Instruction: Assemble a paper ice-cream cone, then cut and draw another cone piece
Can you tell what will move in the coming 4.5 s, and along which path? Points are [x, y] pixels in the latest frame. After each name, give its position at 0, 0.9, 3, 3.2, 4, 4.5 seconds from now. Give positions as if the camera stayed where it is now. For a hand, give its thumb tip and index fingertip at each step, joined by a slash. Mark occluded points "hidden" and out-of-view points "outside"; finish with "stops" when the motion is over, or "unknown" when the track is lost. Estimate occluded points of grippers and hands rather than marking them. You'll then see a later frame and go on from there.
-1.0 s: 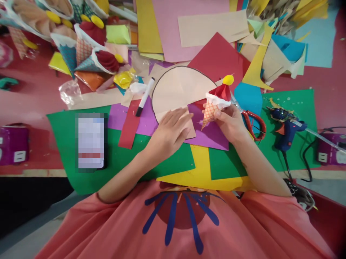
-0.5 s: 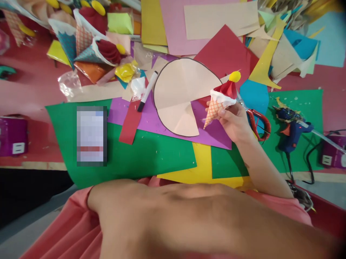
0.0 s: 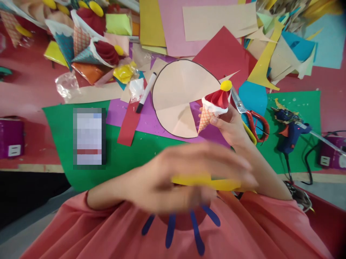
paper ice-cream cone with red top: [214, 106] [210, 108] [77, 93] stops
large round beige paper with black outline: [180, 92] [180, 92] [180, 92] [180, 92] [178, 103] [191, 109]
right hand: [208, 120]/[212, 102] [205, 120]/[207, 103] [211, 112]/[209, 107] [212, 112]/[210, 107] [210, 112]/[206, 112] [207, 116]/[208, 107]

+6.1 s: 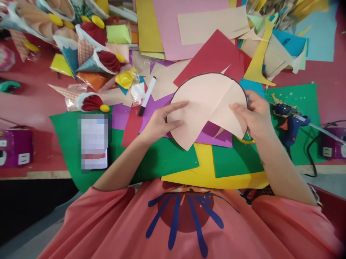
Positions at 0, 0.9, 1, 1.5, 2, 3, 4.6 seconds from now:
large round beige paper with black outline: [209, 105] [194, 100] [194, 101] [194, 100] [196, 99] [201, 107] [203, 110]
scissors with red and yellow handles: hidden [242, 110] [251, 108] [258, 127] [251, 145] [240, 141] [239, 144]
left hand: [185, 122]/[187, 103] [178, 118]/[175, 92] [178, 118]/[176, 93] [179, 118]/[176, 92] [178, 121]/[175, 92] [183, 126]/[183, 98] [186, 129]/[185, 97]
right hand: [232, 103]/[235, 94] [241, 121]/[245, 106] [245, 118]/[249, 106] [258, 139]/[249, 130] [242, 151]/[240, 150] [230, 146]/[230, 145] [230, 154]/[222, 142]

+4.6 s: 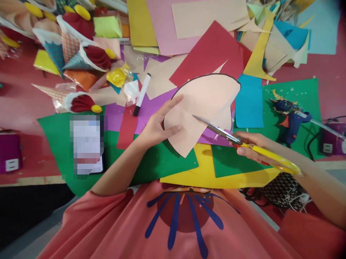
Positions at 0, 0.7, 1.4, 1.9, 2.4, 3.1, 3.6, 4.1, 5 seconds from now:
large round beige paper with black outline: [201, 109] [204, 112] [208, 115] [207, 115] [207, 117] [211, 124] stops
scissors with red and yellow handles: [240, 142] [239, 143] [238, 144] [235, 143] [234, 143] [235, 146] [232, 146] stops
left hand: [184, 129]/[182, 95] [185, 132]/[183, 97] [191, 136]/[190, 101] [191, 136]/[190, 100] [186, 125]/[188, 98] [190, 131]/[193, 103] stops

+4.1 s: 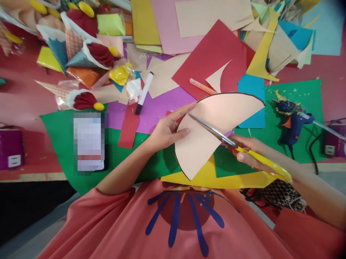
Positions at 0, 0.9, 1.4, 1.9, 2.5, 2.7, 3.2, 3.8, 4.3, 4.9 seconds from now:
large round beige paper with black outline: [213, 125] [213, 126] [194, 76] [180, 62] stops
small beige paper quarter-circle: hidden hidden [176, 118] [178, 114] [184, 118] [184, 118] [182, 108] [198, 123] [187, 124] [189, 125]
scissors with red and yellow handles: [234, 145] [233, 145] [242, 136] [253, 106] [247, 102] stops
orange marker pen: [204, 87] [204, 87] [204, 87] [204, 87] [206, 88] [210, 82] [297, 48] [226, 99] [230, 96] [232, 98]
small translucent pink pen cap: hidden hidden hidden hidden hidden hidden hidden [215, 95] [219, 90] [213, 82]
left hand: [193, 132]/[196, 103] [193, 131]/[196, 104] [171, 107]/[159, 81] [173, 109]/[157, 78] [180, 116]/[166, 83] [181, 115]/[166, 83] [174, 115]/[172, 99] [192, 133]/[197, 123] [188, 127]/[190, 124] [187, 128]/[192, 124]
right hand: [231, 155]/[217, 143] [228, 153]/[217, 144] [230, 143]/[231, 138] [248, 117]/[252, 107] [202, 91]/[203, 88] [206, 80]/[208, 83] [308, 37]/[278, 33] [218, 96]/[212, 96] [221, 96]/[219, 87] [229, 103]/[212, 99]

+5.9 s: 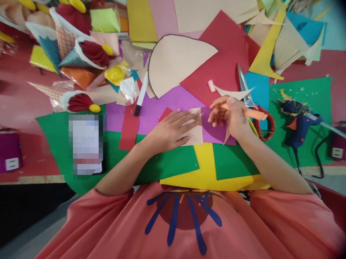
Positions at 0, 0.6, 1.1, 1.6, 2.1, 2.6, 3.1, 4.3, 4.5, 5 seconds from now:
orange marker pen: [243, 111] [228, 117] [226, 117] [227, 117] [226, 117] [227, 116] [227, 117] [226, 119] [226, 120] [230, 118]
right hand: [228, 96]/[214, 109] [213, 112]/[210, 114] [211, 110]/[212, 117] [212, 110]/[213, 117] [211, 112]/[212, 119] [212, 110]/[211, 117] [212, 114]/[213, 120] [210, 115]/[212, 122] [210, 115]/[212, 123] [214, 114]/[216, 122]

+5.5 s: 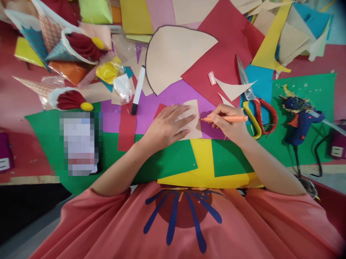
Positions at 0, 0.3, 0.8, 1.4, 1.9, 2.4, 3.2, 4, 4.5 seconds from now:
orange marker pen: [225, 119] [225, 120] [227, 121] [224, 124] [224, 127] [224, 129] [226, 114] stops
left hand: [189, 130]/[195, 116] [189, 130]/[195, 116] [189, 131]/[196, 116] [189, 130]/[195, 115] [189, 130]/[195, 115] [189, 129]/[195, 116] [192, 139]/[198, 124] [192, 138]/[198, 124] [190, 133]/[197, 120]
right hand: [209, 115]/[210, 122] [208, 117]/[211, 124] [211, 118]/[213, 126] [209, 121]/[212, 128] [207, 126]/[213, 133] [208, 130]/[213, 136] [212, 106]/[210, 111] [211, 106]/[209, 112] [213, 105]/[210, 111]

